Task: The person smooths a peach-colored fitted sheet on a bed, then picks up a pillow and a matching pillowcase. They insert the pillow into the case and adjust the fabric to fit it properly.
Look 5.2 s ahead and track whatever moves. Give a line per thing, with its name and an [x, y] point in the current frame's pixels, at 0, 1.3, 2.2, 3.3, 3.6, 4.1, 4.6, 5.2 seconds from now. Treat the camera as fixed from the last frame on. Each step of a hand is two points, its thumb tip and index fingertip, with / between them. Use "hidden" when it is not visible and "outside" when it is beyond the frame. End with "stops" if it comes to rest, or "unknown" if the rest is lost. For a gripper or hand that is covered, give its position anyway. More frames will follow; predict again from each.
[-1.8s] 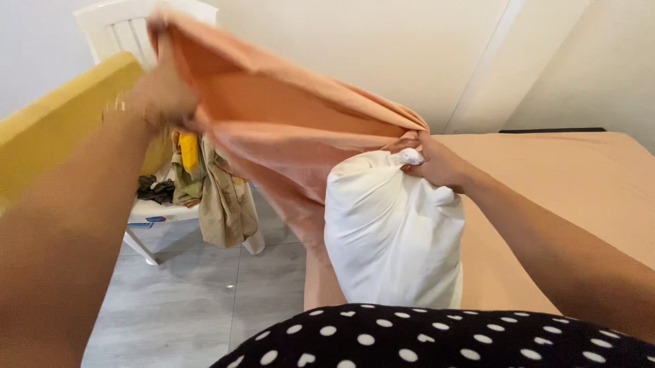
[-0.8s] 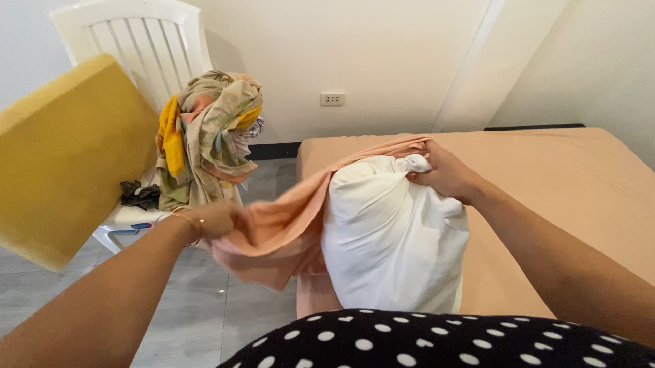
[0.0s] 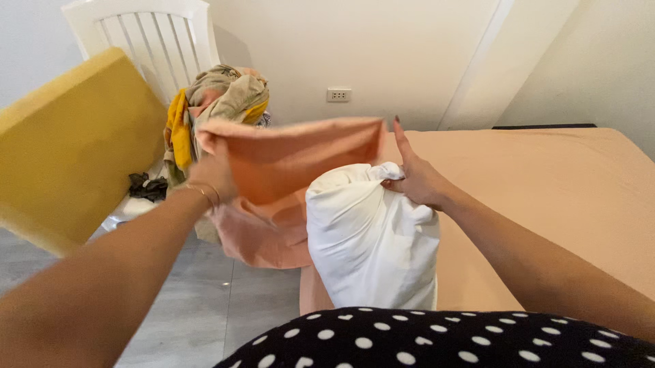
white pillow: [376, 240] [391, 261] [372, 280] [382, 249] [357, 225] [371, 285] [369, 294] [370, 299]
peach pillowcase: [276, 184] [345, 192] [343, 217] [337, 143] [415, 158] [395, 192] [394, 201] [375, 210]
left hand: [233, 183]/[220, 138] [338, 268]/[358, 219] [317, 233]/[313, 208] [424, 133]/[414, 129] [610, 243]/[571, 240] [389, 146]/[364, 127] [358, 187]/[362, 177] [330, 173]/[334, 163]
right hand: [385, 186]/[401, 122] [387, 172]/[387, 163] [405, 265]/[394, 221] [403, 147]/[413, 124] [397, 171]/[401, 153] [370, 177]/[370, 158] [383, 177]/[381, 159] [373, 190]/[368, 170]

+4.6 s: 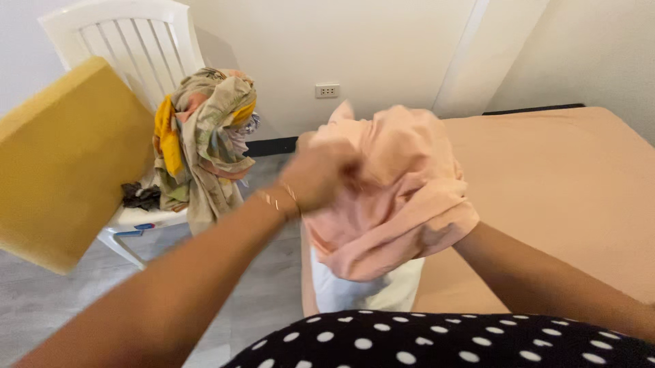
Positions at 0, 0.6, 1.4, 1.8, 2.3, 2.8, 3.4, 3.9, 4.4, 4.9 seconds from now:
white pillow: [368, 288] [369, 294] [372, 287] [365, 290] [359, 296] [367, 270] [362, 260] [370, 262] [355, 226] [350, 232]
peach pillowcase: [389, 194] [371, 205] [353, 200] [363, 192] [363, 204] [302, 194] [287, 190] [300, 193] [284, 177] [274, 188]
left hand: [353, 181]/[356, 171] [324, 168]/[327, 158] [317, 163]/[318, 151] [305, 178]/[309, 168] [303, 212]/[307, 205] [371, 225]/[325, 189] [330, 195]/[327, 179] [355, 211]/[348, 190] [266, 164]/[277, 147] [288, 141]/[285, 129]
right hand: [378, 171]/[376, 152] [368, 184]/[363, 164] [406, 173]/[438, 164] [441, 140]/[423, 133] [409, 158]/[415, 147] [356, 182]/[378, 156] [368, 144]/[369, 133] [359, 209]/[347, 176] [394, 144]/[381, 113] [388, 173]/[373, 155]

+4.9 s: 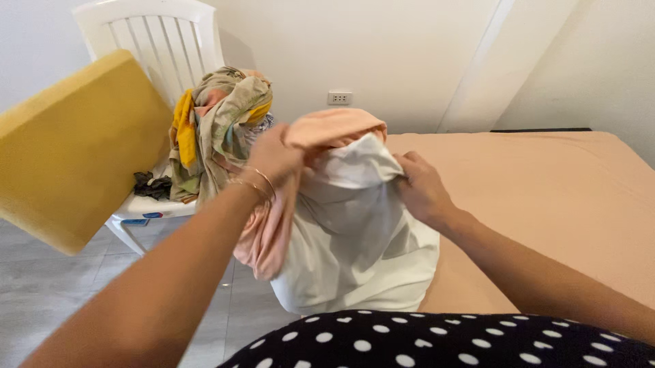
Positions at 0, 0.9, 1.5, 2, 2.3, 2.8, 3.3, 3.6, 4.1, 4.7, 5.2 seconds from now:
white pillow: [358, 235] [340, 246] [361, 258] [356, 261] [350, 242] [354, 225] [352, 219] [352, 218] [349, 242] [356, 248] [390, 207]
peach pillowcase: [287, 189] [265, 224] [281, 191] [279, 211] [287, 183] [236, 173] [230, 186] [249, 172] [294, 221] [291, 236] [235, 179]
left hand: [302, 144]/[300, 132] [329, 135]/[339, 118] [353, 189]/[352, 164] [328, 179]/[332, 160] [314, 152]/[292, 140] [199, 101]/[212, 113] [221, 75]/[240, 93] [248, 80]/[245, 86] [374, 111]/[366, 119] [365, 179]/[371, 150] [198, 102]/[205, 108]
right hand: [398, 179]/[383, 161] [372, 194]/[356, 173] [380, 186]/[375, 181] [343, 225]/[369, 175] [385, 193]/[384, 182] [433, 172]/[432, 165] [418, 155]/[416, 144] [410, 159]/[409, 148] [368, 176]/[368, 160] [395, 186]/[396, 156] [473, 116]/[467, 114]

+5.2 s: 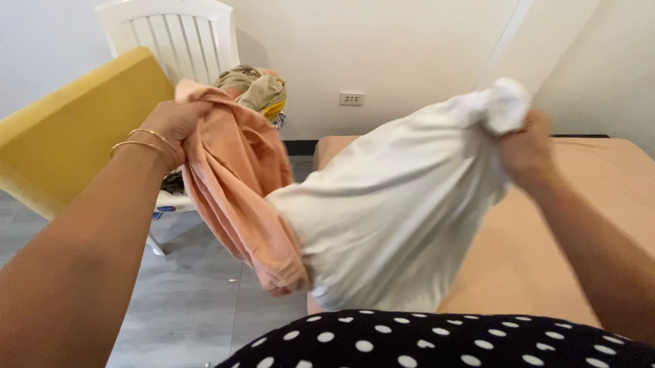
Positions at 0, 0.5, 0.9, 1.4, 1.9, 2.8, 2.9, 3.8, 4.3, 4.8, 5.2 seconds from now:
white pillow: [399, 210] [438, 202] [426, 170] [459, 151] [396, 214] [386, 239] [385, 242] [433, 167] [427, 166] [425, 197] [446, 202]
peach pillowcase: [244, 179] [223, 186] [259, 161] [284, 160] [299, 185] [307, 247] [300, 238] [214, 182] [264, 211] [330, 241] [335, 224]
left hand: [208, 101]/[215, 108] [210, 100]/[225, 107] [261, 103]/[252, 92] [268, 120]/[273, 103] [341, 126]/[343, 101] [358, 139]/[364, 139] [340, 139]/[347, 132] [160, 71]/[174, 72] [327, 178]/[322, 140] [404, 196]/[415, 170] [372, 184]/[379, 177]
right hand: [487, 118]/[480, 116] [548, 99]/[539, 93] [544, 36]/[545, 29] [554, 30]/[548, 18] [396, 136]/[376, 119] [368, 172]/[363, 158] [372, 172]/[365, 150] [542, 48]/[535, 35] [550, 18]/outside [442, 128]/[467, 124] [501, 112]/[501, 88]

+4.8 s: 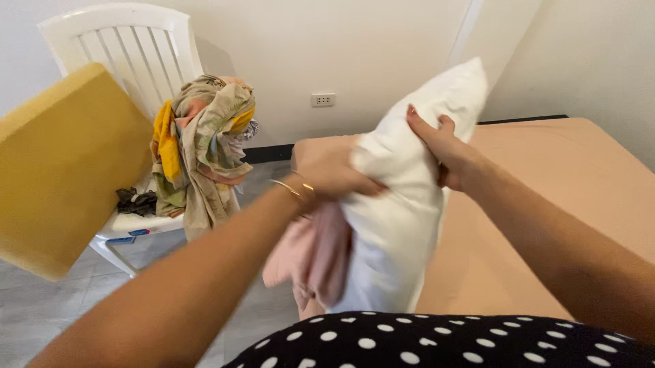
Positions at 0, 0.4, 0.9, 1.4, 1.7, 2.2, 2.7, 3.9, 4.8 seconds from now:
white pillow: [401, 194] [424, 197] [474, 146] [402, 228] [408, 227] [394, 261] [380, 283] stops
peach pillowcase: [312, 245] [317, 228] [287, 163] [256, 144] [265, 142] [271, 143] [354, 118] [401, 148] [386, 161]
left hand: [381, 195]/[390, 168] [350, 185]/[357, 178] [283, 87]/[286, 69] [279, 37]/[279, 11] [290, 42]/[288, 4] [307, 41]/outside outside [375, 130]/[378, 131] [327, 49]/[340, 58]
right hand: [413, 125]/[438, 120] [469, 106]/[467, 83] [495, 62]/[470, 15] [415, 190]/[378, 170] [417, 198]/[379, 168] [417, 264]/[366, 220] [377, 131]/[381, 123] [513, 11]/[491, 2] [450, 160]/[426, 136]

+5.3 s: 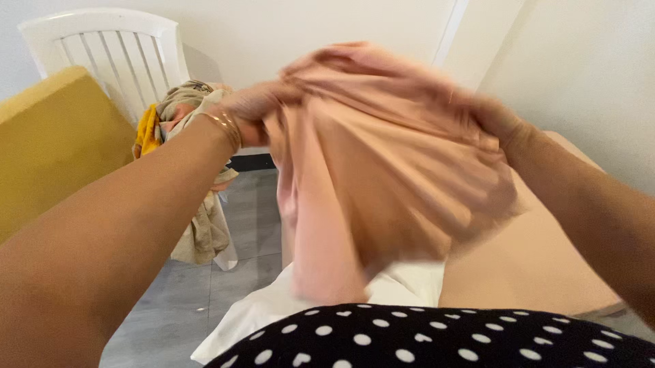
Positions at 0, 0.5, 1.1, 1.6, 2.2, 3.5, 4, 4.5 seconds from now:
white pillow: [374, 291] [374, 291] [374, 291] [374, 291] [374, 291] [331, 242] [344, 225] [423, 226]
peach pillowcase: [384, 164] [361, 169] [363, 209] [392, 200] [410, 255] [363, 200] [381, 176] [383, 196]
left hand: [308, 103]/[319, 107] [298, 175]/[305, 166] [260, 211]/[263, 211] [277, 127]/[290, 127] [298, 219]/[311, 222] [269, 207]/[289, 203] [311, 196]/[333, 168] [380, 159]/[378, 158]
right hand: [445, 99]/[425, 107] [448, 102]/[428, 104] [464, 190]/[445, 175] [511, 198]/[506, 185] [526, 223]/[510, 233] [435, 128]/[423, 147] [448, 104]/[428, 128] [463, 108]/[440, 135]

